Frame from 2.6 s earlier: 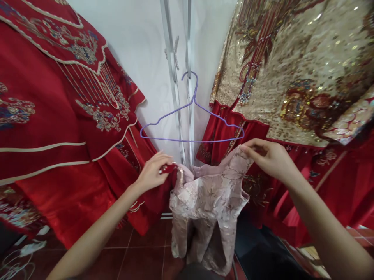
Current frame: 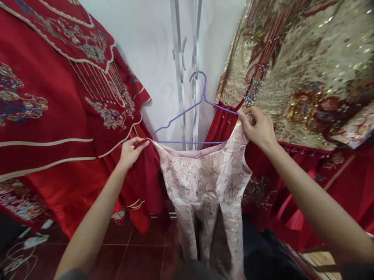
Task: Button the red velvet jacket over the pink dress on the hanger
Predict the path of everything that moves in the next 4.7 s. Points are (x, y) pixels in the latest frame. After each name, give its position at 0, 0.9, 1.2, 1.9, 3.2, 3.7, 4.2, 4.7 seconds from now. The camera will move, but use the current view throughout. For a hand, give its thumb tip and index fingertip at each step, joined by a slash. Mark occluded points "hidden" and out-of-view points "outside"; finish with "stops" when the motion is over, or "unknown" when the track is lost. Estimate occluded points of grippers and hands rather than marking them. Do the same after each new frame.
pink floral dress: (206, 198) (205, 192) (205, 194) (208, 192) (199, 217) stops
red velvet jacket: (151, 183) (153, 170) (147, 178) (151, 168) (169, 134) (193, 138) (196, 138) (202, 132)
left hand: (149, 142)/(146, 144) (159, 128)/(154, 129) (157, 131)/(152, 131) (143, 123)/(139, 124) (162, 112)/(162, 111) (165, 118)/(166, 120) (166, 121)/(167, 121) (155, 128)/(159, 122)
right hand: (240, 113)/(240, 117) (243, 110)/(247, 115) (241, 112)/(244, 117) (236, 114)/(240, 120) (196, 135)/(198, 135) (212, 126)/(217, 127) (247, 124)/(249, 125) (262, 105)/(258, 100)

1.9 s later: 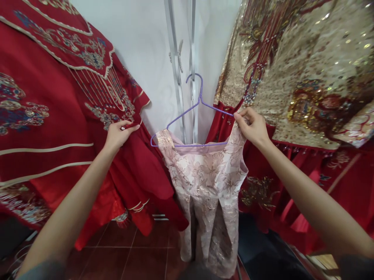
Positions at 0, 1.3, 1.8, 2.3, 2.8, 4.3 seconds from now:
pink floral dress: (207, 194) (200, 219) stops
red velvet jacket: (151, 171) (168, 136) (192, 140) (195, 139) (200, 134) (200, 156)
left hand: (142, 126)/(138, 127) (161, 114)/(160, 113) (164, 121)/(165, 122) (165, 123)/(166, 123) (154, 131)/(158, 124) (194, 152)/(188, 146)
right hand: (235, 115)/(239, 120) (195, 137)/(197, 136) (211, 127)/(216, 128) (247, 124)/(248, 125) (260, 105)/(256, 99) (199, 151)/(200, 147)

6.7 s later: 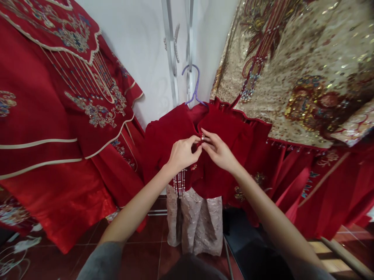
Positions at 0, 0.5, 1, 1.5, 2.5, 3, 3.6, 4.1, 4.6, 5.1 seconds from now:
left hand: (201, 147)/(202, 142) (190, 150)/(196, 146) (181, 150)/(197, 147) (171, 161)/(174, 157) (172, 156)/(173, 155) (177, 155)/(176, 153) (178, 158)/(177, 154) (172, 168)/(174, 165) (181, 182)/(181, 173) (191, 183)/(174, 167)
right hand: (202, 146)/(201, 129) (206, 172)/(208, 160) (204, 176)/(201, 169) (183, 167)/(185, 161) (185, 160)/(191, 155) (185, 158)/(185, 155) (182, 154)/(180, 153) (192, 167)/(190, 164) (193, 172)/(195, 174) (200, 173)/(203, 176)

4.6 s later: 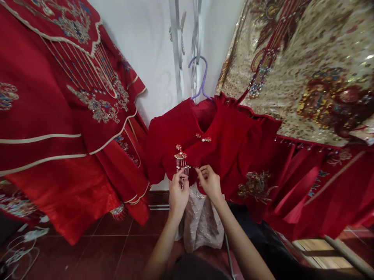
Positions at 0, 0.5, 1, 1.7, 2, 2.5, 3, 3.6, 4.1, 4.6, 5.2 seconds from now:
left hand: (185, 179)/(185, 170) (195, 180)/(178, 164) (194, 174)/(175, 164) (190, 173)/(187, 164) (188, 174)/(187, 169) (191, 177)/(188, 173) (189, 176)/(188, 173) (186, 176)/(186, 172) (187, 178)/(186, 176) (187, 177)/(184, 177) (179, 155)/(178, 153)
right hand: (197, 169)/(199, 171) (205, 171)/(208, 173) (202, 175)/(204, 176) (202, 177)/(201, 170) (201, 176)/(196, 171) (194, 175)/(190, 171) (193, 173)/(188, 171) (198, 176)/(196, 169) (191, 176)/(192, 176) (191, 176)/(191, 176) (198, 184)/(198, 183)

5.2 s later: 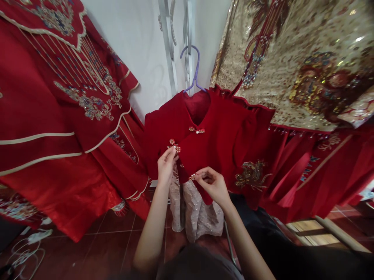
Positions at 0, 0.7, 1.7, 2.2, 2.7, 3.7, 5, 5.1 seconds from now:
pink floral dress: (196, 210) (196, 210) (196, 210) (196, 210) (196, 210) (196, 210) (205, 181) (206, 180)
red velvet jacket: (196, 144) (196, 144) (200, 142) (200, 142) (198, 142) (195, 120) (166, 165) (167, 163)
left hand: (176, 149)/(176, 147) (175, 146)/(175, 144) (200, 135)/(198, 132) (196, 131)/(191, 132) (194, 132)/(194, 129) (145, 112)/(149, 108) (157, 121)/(162, 119) (158, 118)/(160, 118)
right hand: (196, 176)/(197, 175) (191, 178)/(192, 177) (218, 182)/(219, 181) (211, 173)/(210, 174) (206, 136)/(205, 136) (225, 112)/(236, 107) (235, 111)/(232, 112) (237, 109)/(234, 109)

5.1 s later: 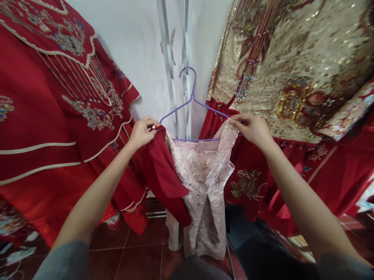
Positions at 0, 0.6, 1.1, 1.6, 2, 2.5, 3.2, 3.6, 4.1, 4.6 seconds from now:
pink floral dress: (203, 191) (195, 195) (217, 209) (232, 211) (231, 208) (224, 201) (226, 203) (218, 205) (204, 196) (198, 190)
red velvet jacket: (165, 173) (151, 175) (175, 210) (183, 190) (179, 193) (181, 208) (177, 199) (182, 209) (147, 186) (141, 180)
left hand: (157, 129)/(160, 128) (148, 144)/(145, 144) (182, 174)/(192, 177) (187, 158)/(193, 159) (181, 163)/(186, 165) (185, 165)/(190, 167) (189, 169)/(195, 169) (189, 167)/(196, 169) (140, 148)/(139, 148) (137, 140)/(136, 139)
right hand: (231, 121)/(229, 122) (253, 148)/(253, 149) (255, 141)/(252, 141) (282, 132)/(281, 132) (286, 124)/(286, 121) (257, 113)/(256, 112) (252, 107)/(250, 106) (231, 119)/(227, 119) (233, 114)/(233, 115) (232, 114)/(236, 118)

